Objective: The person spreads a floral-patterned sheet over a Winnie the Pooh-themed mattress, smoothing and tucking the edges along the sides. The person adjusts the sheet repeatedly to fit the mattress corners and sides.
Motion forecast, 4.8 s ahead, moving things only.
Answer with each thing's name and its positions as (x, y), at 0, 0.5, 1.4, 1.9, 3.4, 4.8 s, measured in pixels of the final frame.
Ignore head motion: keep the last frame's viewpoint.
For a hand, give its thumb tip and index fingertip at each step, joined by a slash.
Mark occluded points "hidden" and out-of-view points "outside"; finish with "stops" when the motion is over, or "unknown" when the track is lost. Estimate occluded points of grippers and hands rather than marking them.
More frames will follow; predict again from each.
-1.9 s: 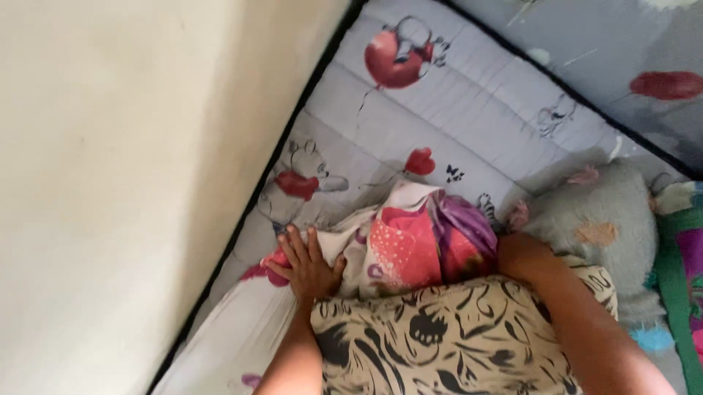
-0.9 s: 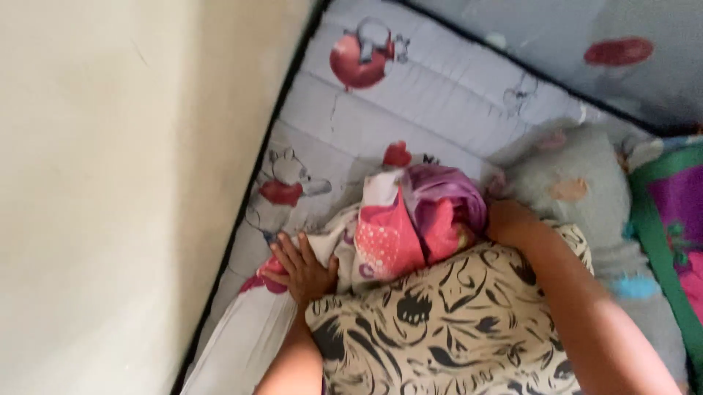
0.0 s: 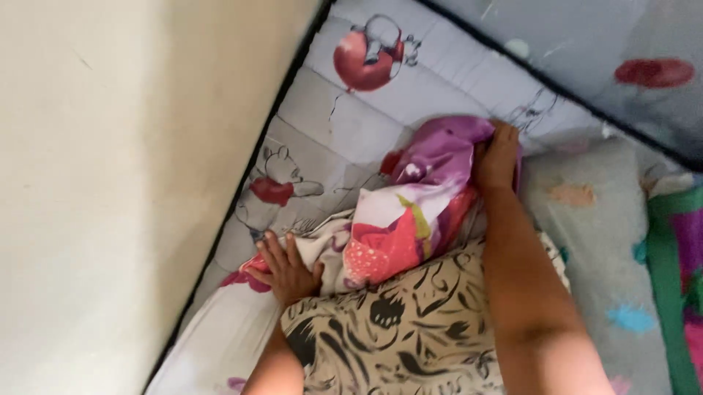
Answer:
floral bed sheet: (379, 236) (374, 226) (377, 271) (320, 237) (308, 248) (246, 341)
left hand: (322, 254)/(289, 232) (270, 246)/(263, 238) (386, 305)/(392, 300) (236, 357)/(204, 352) outside/(159, 389) (226, 341)/(181, 343)
right hand: (481, 136)/(489, 123) (477, 130)/(484, 117) (397, 205)/(383, 190) (351, 191)/(343, 158) (340, 209)/(335, 180) (228, 294)/(225, 265)

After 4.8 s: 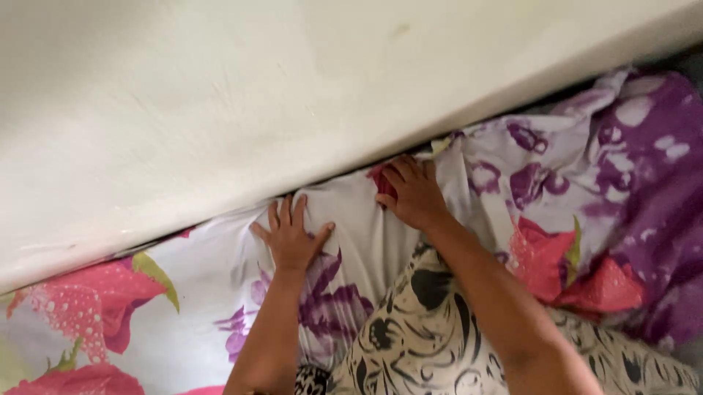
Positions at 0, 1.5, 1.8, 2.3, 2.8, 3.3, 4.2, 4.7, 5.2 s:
floral bed sheet: (351, 241) (462, 219) (478, 220) (500, 224) (540, 202) (542, 200) (534, 191) (537, 194) (528, 196)
left hand: (329, 227)/(303, 197) (460, 202)/(431, 161) (465, 199)/(443, 157) (494, 180)/(487, 140) (505, 175)/(489, 137) (506, 175)/(491, 136) (494, 178)/(479, 138) (510, 175)/(495, 136) (504, 175)/(492, 137)
right hand: (376, 196)/(385, 172) (617, 119)/(676, 96) (534, 198)/(523, 183) (621, 159)/(616, 143) (651, 115)/(663, 97) (641, 113)/(647, 111) (683, 70)/(691, 54) (565, 96)/(572, 91) (536, 125)/(541, 113)

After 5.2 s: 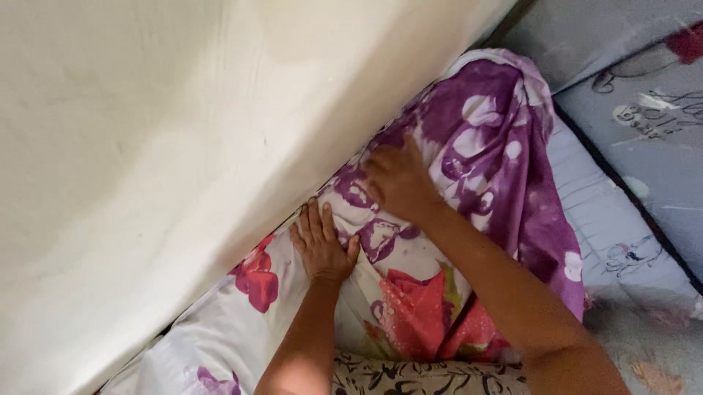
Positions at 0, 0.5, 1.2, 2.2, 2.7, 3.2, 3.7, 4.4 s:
floral bed sheet: (384, 252) (369, 265) (333, 296) (304, 300) (299, 306) (259, 342) (251, 357) (231, 384)
left hand: (359, 235)/(327, 207) (356, 234)/(324, 206) (326, 259)/(305, 230) (175, 340)/(174, 344) (179, 345)/(171, 344) (221, 327)/(199, 310) (221, 327)/(195, 317) (164, 392)/(132, 387)
right hand: (366, 176)/(369, 160) (336, 181)/(350, 157) (339, 219)/(330, 199) (336, 226)/(327, 204) (335, 225)/(327, 205) (338, 226)/(327, 205) (248, 299)/(248, 268) (239, 279)/(261, 251)

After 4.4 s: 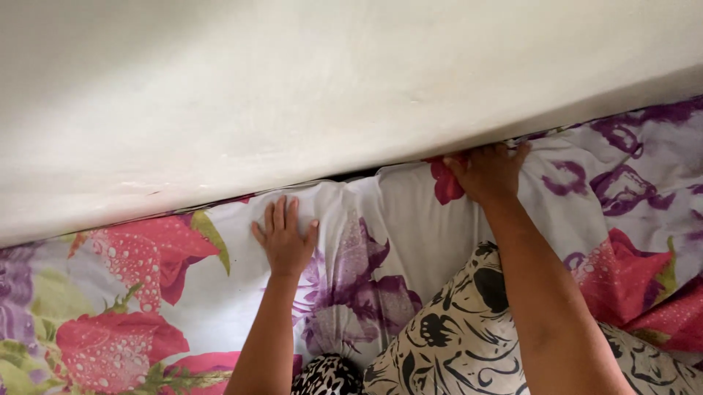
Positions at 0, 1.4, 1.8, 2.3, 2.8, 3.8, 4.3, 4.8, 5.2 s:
floral bed sheet: (368, 252) (432, 245) (513, 222) (553, 224) (612, 235) (588, 215) (574, 212) (586, 220) (480, 229)
left hand: (316, 223)/(295, 202) (369, 241)/(356, 204) (471, 240)/(474, 203) (530, 234)/(522, 185) (530, 236)/(524, 186) (528, 237)/(524, 188) (537, 237)/(530, 187) (543, 238)/(539, 187) (543, 238)/(538, 190)
right hand: (448, 161)/(471, 150) (435, 195)/(431, 174) outside outside outside outside outside (614, 152)/(635, 127) (569, 181)/(579, 154)

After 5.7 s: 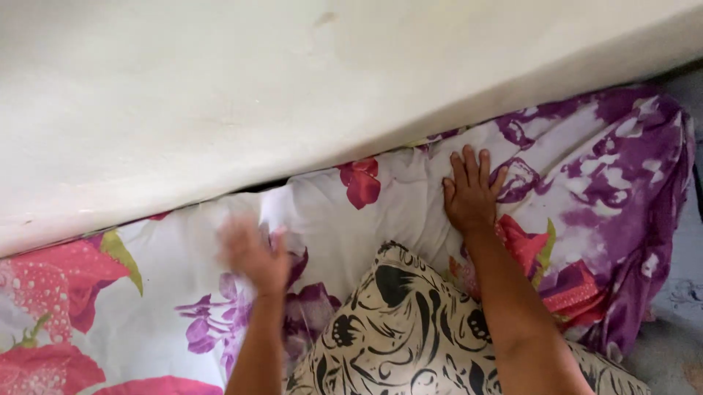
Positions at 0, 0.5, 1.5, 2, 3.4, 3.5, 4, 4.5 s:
floral bed sheet: (341, 241) (307, 260) (229, 309) (200, 318) (194, 302) (197, 302) (185, 302) (199, 303)
left hand: (290, 225)/(257, 213) (270, 239)/(230, 227) (266, 240)/(230, 226) (186, 285)/(143, 262) (170, 279)/(148, 260) (173, 278)/(147, 260) stops
right hand: (446, 178)/(455, 153) (425, 168)/(425, 145) (288, 241)/(278, 217) (272, 245)/(270, 214) (248, 220)/(254, 214) (260, 214)/(266, 204) (238, 230)/(249, 212) (237, 204)/(268, 194)

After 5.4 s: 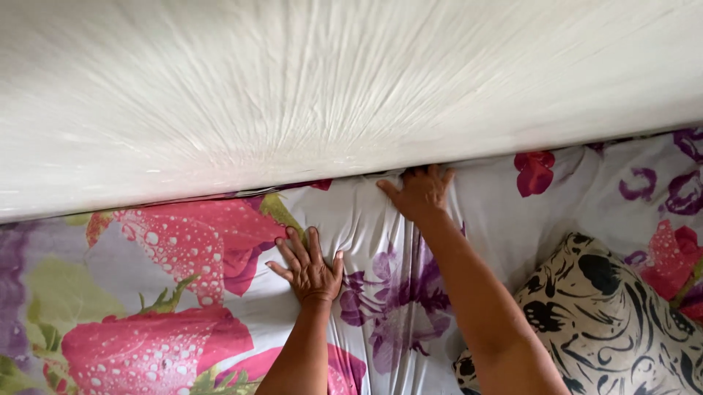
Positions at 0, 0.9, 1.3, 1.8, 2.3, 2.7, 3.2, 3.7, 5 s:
floral bed sheet: (351, 274) (344, 293) (342, 300) (321, 301) (338, 311) (338, 303) (410, 307) stops
left hand: (340, 249)/(311, 227) (343, 251)/(313, 228) (344, 252)/(314, 230) (263, 208)/(240, 198) (274, 206)/(248, 208) (234, 211)/(207, 200) (364, 296)/(332, 271) (367, 291)/(334, 268) (372, 291)/(341, 268)
right hand: (381, 182)/(406, 180) (369, 188)/(392, 176) (418, 232)/(443, 204) (418, 234)/(442, 205) (421, 237)/(445, 207) (421, 236)/(444, 206) (421, 229)/(444, 203) (484, 202)/(507, 178) (506, 202)/(515, 179)

